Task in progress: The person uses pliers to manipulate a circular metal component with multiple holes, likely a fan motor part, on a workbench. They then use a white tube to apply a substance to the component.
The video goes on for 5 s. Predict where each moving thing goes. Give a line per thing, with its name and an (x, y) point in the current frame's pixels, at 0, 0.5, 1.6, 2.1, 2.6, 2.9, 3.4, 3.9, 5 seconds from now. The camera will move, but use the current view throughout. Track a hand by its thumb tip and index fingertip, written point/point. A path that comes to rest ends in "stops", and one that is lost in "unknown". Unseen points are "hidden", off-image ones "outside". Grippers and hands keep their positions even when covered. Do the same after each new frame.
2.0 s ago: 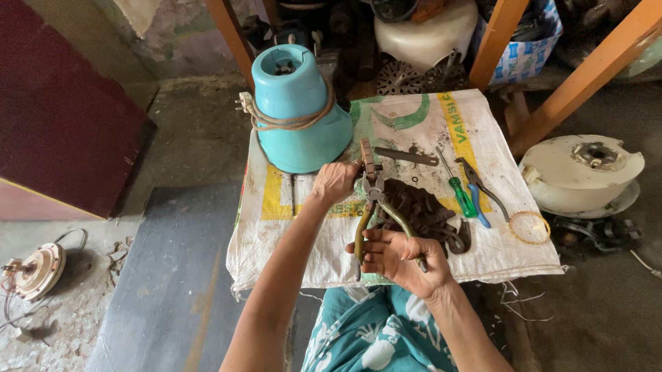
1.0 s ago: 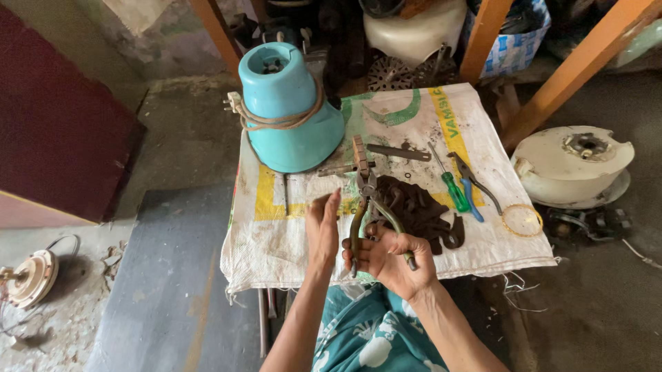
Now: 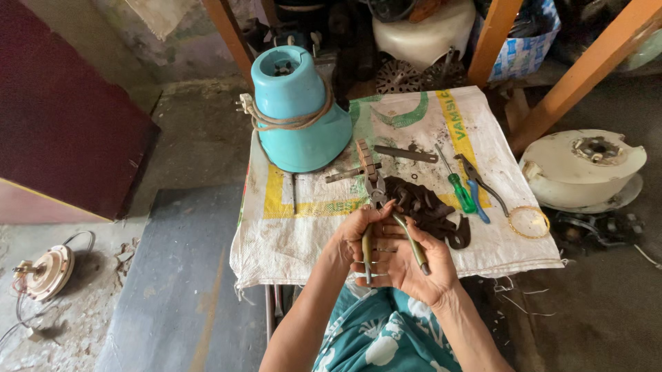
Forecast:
olive-handled combination pliers: (379, 200) (379, 199) (377, 199) (378, 200) (379, 206) (377, 200) (374, 194) (371, 193) (369, 190)
left hand: (389, 204)/(403, 220) (387, 206)/(395, 205) (396, 213)/(397, 211) (342, 183)/(332, 179) (345, 190)/(351, 164) (341, 189)/(349, 165) stops
right hand: (414, 223)/(368, 234) (406, 243)/(369, 245) (398, 248)/(359, 246) (404, 254)/(365, 242) (406, 259)/(358, 249) (411, 268)/(356, 256) (414, 261)/(357, 250) (409, 252)/(354, 246) (401, 244)/(370, 238)

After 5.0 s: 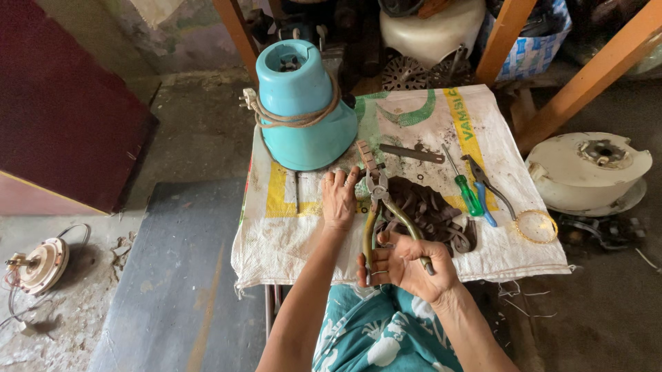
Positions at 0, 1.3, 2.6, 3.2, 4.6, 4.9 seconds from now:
olive-handled combination pliers: (379, 194) (389, 199) (389, 202) (378, 220) (422, 158) (418, 158)
left hand: (343, 192)/(355, 166) (393, 208)/(420, 213) (398, 208)/(405, 215) (359, 184)/(351, 182) (375, 169)/(367, 167) (377, 173)/(369, 174)
right hand: (410, 251)/(379, 243) (416, 258)/(370, 248) (414, 261)/(368, 247) (411, 286)/(357, 266) (410, 202)/(421, 181) (409, 204)/(418, 180)

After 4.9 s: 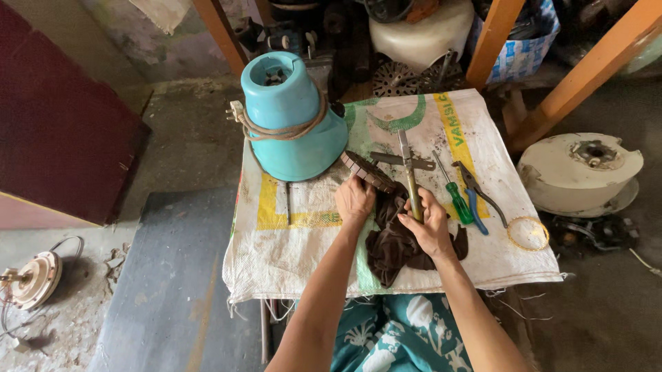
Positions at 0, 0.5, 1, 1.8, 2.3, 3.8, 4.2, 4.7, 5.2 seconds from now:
olive-handled combination pliers: (409, 169) (416, 179) (405, 189) (406, 197) (377, 208) (380, 196) (381, 202) (375, 216) (388, 205)
round slotted metal fan stator with shaft: (368, 172) (367, 172) (364, 172) (353, 163) (357, 166) (360, 168) stops
left hand: (367, 183)/(360, 184) (367, 182)/(360, 184) (365, 181)/(360, 182) (358, 173)/(346, 166) (360, 175)/(352, 175) stops
right hand: (400, 217)/(409, 192) (425, 225)/(439, 185) (436, 232)/(438, 199) (427, 241)/(441, 205) (419, 240)/(407, 205) (417, 234)/(413, 199) (422, 241)/(414, 205) (417, 254)/(408, 220) (420, 250)/(421, 216)

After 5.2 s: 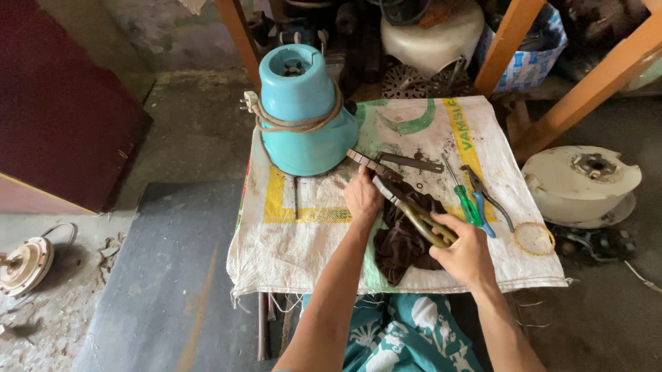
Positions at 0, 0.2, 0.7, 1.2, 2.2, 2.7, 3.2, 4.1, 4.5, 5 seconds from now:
olive-handled combination pliers: (400, 204) (405, 200) (400, 211) (410, 199) (407, 200) (393, 218) (458, 166) (419, 193) (434, 174) (431, 174)
right hand: (431, 249)/(433, 215) (438, 242)/(437, 209) (440, 254)/(434, 219) (446, 243)/(442, 210) (442, 244)/(439, 218) (436, 258)/(427, 229) (470, 216)/(482, 187) (446, 239)/(451, 210) (431, 219)/(448, 200) (424, 222)/(449, 200)

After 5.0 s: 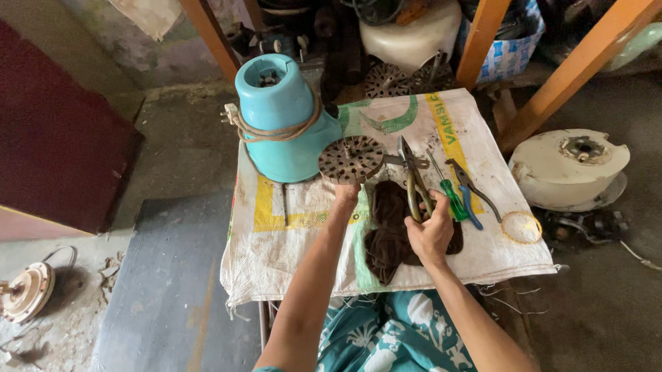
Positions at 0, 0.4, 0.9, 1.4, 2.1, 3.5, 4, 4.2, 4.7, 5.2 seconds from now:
olive-handled combination pliers: (411, 169) (417, 164) (406, 166) (403, 165) (398, 169) (395, 168) (395, 165) (399, 165) (403, 155) (381, 163)
round slotted metal fan stator with shaft: (352, 160) (348, 171) (349, 176) (353, 174) (356, 175) stops
left hand: (357, 166)/(352, 162) (367, 170)/(360, 160) (371, 172)/(364, 160) (373, 173)/(367, 162) (370, 174)/(365, 161) (351, 176)/(362, 161) (364, 176)/(366, 162) (367, 177)/(365, 163) (371, 176)/(367, 162) (374, 177)/(370, 162)
right hand: (408, 217)/(430, 193) (413, 212)/(431, 190) (405, 213)/(422, 192) (404, 213)/(420, 190) (402, 216)/(418, 194) (399, 213)/(416, 190) (399, 211)/(415, 189) (401, 210)/(418, 188) (415, 203)/(423, 167) (407, 201)/(406, 170)

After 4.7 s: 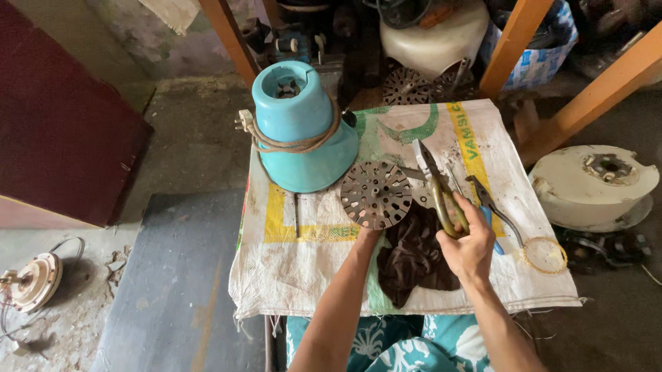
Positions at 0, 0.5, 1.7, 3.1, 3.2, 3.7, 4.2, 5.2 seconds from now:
olive-handled combination pliers: (434, 178) (410, 185) (443, 188) (427, 222) (437, 218) (417, 220) (397, 227) (421, 177)
right hand: (444, 230)/(457, 193) (436, 228)/(439, 196) (451, 243)/(471, 206) (451, 258)/(453, 220) (451, 248)/(463, 218) (439, 244)/(437, 214) (425, 253)/(418, 219) (442, 238)/(423, 205)

